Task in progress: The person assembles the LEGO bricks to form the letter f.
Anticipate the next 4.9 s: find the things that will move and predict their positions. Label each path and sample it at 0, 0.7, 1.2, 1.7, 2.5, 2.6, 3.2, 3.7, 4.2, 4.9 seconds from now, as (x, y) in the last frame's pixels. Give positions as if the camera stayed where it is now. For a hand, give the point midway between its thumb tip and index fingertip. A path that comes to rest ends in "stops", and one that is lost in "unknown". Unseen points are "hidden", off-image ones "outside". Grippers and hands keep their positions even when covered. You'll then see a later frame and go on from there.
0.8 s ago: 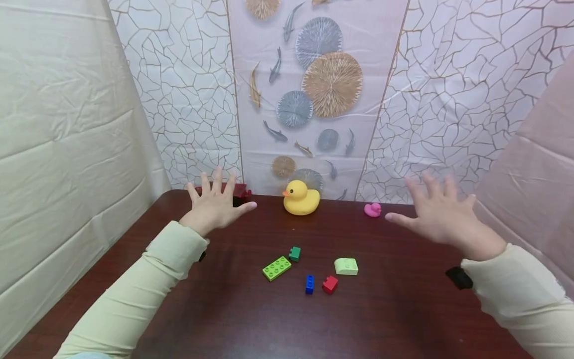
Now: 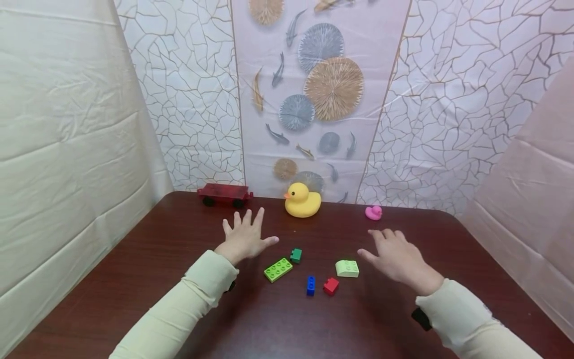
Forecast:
small dark green brick: (296, 256) (296, 256) (300, 257) (301, 263) (302, 275) (302, 275) (302, 275) (300, 274) (300, 275) (288, 291)
small red brick: (331, 286) (331, 286) (330, 285) (327, 271) (306, 263) (304, 263) (302, 262) (301, 260) (303, 263) (289, 284)
left hand: (275, 222) (301, 248) (303, 258) (302, 264) (303, 271) (303, 271) (303, 271) (305, 265) (303, 262) (296, 276)
right hand: (368, 240) (340, 279) (338, 287) (330, 274) (309, 264) stops

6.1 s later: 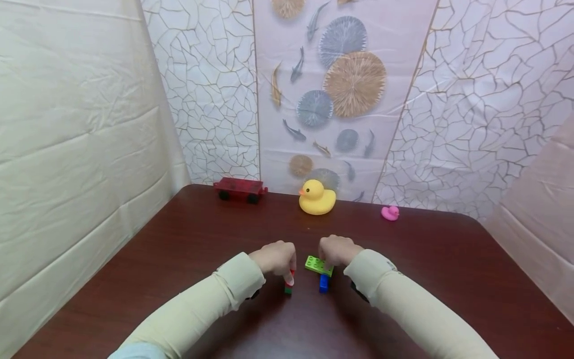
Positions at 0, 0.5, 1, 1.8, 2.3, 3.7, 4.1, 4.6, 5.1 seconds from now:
small dark green brick: (288, 290) (304, 283) (312, 279) stops
small red brick: (290, 280) (306, 274) (314, 270) (316, 272) (317, 274) hidden (315, 274) hidden hidden
flat lime green plate: (318, 265) (334, 268) (331, 265) (333, 264) (327, 264) (322, 263) stops
left hand: (298, 277) (315, 270) (323, 267) (323, 270) stops
right hand: (329, 265) (346, 268) (344, 270) (341, 266) (332, 266) (326, 267) stops

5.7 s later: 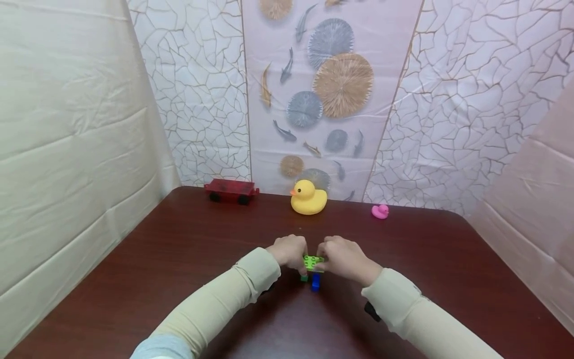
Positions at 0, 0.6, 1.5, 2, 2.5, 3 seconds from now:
flat lime green plate: (313, 263) (312, 251) (308, 252) (312, 257) stops
small blue brick: (316, 282) (315, 281) (315, 258) (312, 247) (309, 248) (307, 248)
right hand: (321, 265) (322, 283) (320, 261) (316, 250) (313, 250) (311, 250)

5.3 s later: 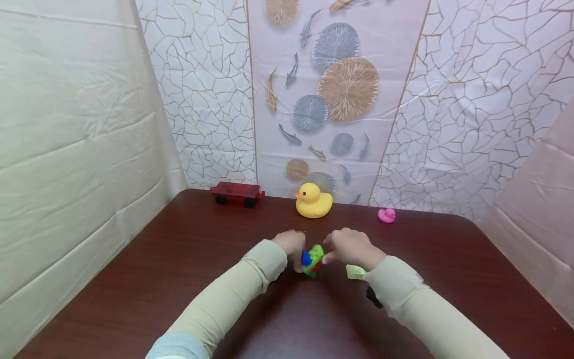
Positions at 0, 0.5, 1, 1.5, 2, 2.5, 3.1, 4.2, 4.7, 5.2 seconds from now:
small dark green brick: (311, 274) (311, 274) (405, 317) (354, 296) (328, 290) (311, 281) stops
small red brick: (315, 268) (315, 268) (336, 279) (361, 291) (331, 279) (312, 271) stops
flat lime green plate: (315, 258) (315, 258) (319, 279) (319, 288) (316, 263) (317, 253) (321, 257) (329, 259) (318, 268) (325, 262)
small blue brick: (306, 258) (306, 258) (311, 279) (314, 293) (309, 258) (308, 249) (320, 253) (329, 252) (320, 264) (324, 257)
left hand: (307, 262) (319, 263) (325, 280) (323, 286) (311, 265) (314, 255) (324, 256) (322, 244) (326, 245) (320, 247)
right hand: (329, 253) (372, 269) (416, 322) (366, 296) (334, 285) (322, 267) (332, 248) (327, 256) (323, 255) (327, 264)

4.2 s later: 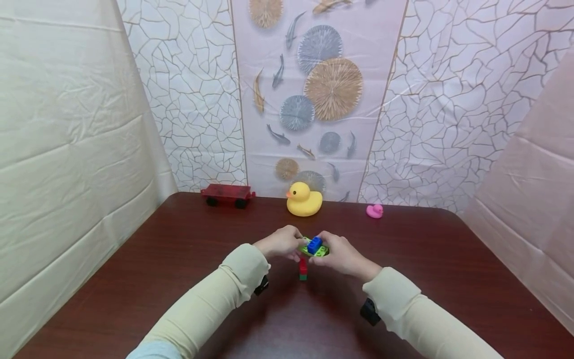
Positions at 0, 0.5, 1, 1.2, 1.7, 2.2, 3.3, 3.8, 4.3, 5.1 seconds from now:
flat lime green plate: (315, 250) (304, 259) (311, 255) (308, 259) (309, 259) (308, 261) stops
small blue brick: (315, 244) (305, 255) (310, 250) (307, 254) (303, 256) (305, 257) (304, 256) (304, 257) (304, 257) (304, 262)
pale green curved brick: hidden hidden hidden hidden hidden hidden (350, 268) (352, 272) (319, 252) (308, 251)
left hand: (312, 241) (315, 241) (310, 244) (307, 256) (307, 265) stops
right hand: (317, 252) (313, 251) (317, 259) (315, 260) (312, 262) (313, 263) (354, 266) (360, 271) (322, 255) (312, 253)

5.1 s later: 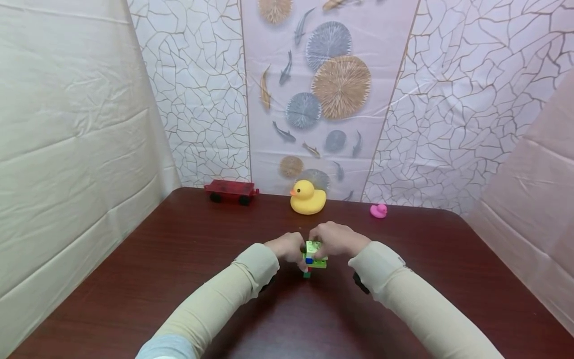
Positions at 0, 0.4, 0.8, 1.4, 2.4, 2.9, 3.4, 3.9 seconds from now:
small red brick: (308, 270) (307, 269) (307, 269) (310, 269) (307, 265) (312, 264) (317, 261) hidden
small blue brick: (309, 260) (309, 260) (309, 260) (318, 259) (313, 254) (312, 250) (317, 251) hidden
pale green curved brick: (314, 249) (314, 250) (314, 249) (325, 253) (323, 249) (319, 243) (323, 247) hidden
right hand: (317, 252) (315, 251) (316, 251) (328, 258) (331, 259) stops

